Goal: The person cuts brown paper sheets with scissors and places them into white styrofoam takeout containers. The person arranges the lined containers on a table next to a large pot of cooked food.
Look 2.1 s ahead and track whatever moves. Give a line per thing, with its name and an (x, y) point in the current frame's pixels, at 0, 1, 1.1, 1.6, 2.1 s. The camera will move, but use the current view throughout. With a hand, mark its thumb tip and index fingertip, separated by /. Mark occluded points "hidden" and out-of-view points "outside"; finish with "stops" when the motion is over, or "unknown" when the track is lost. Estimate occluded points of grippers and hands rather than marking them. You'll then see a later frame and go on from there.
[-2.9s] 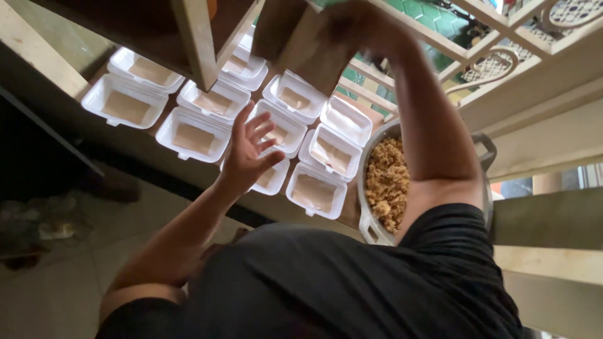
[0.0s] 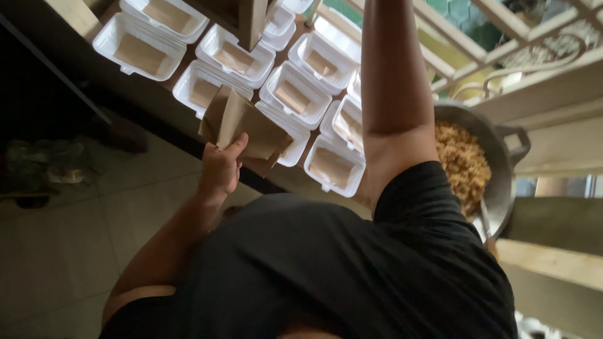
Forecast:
folded brown paper sheets: (245, 130) (318, 297) outside outside outside
left hand: (243, 135)/(245, 136) (318, 302)/(327, 292) outside outside outside
right hand: outside (317, 307)/(339, 298) outside outside outside

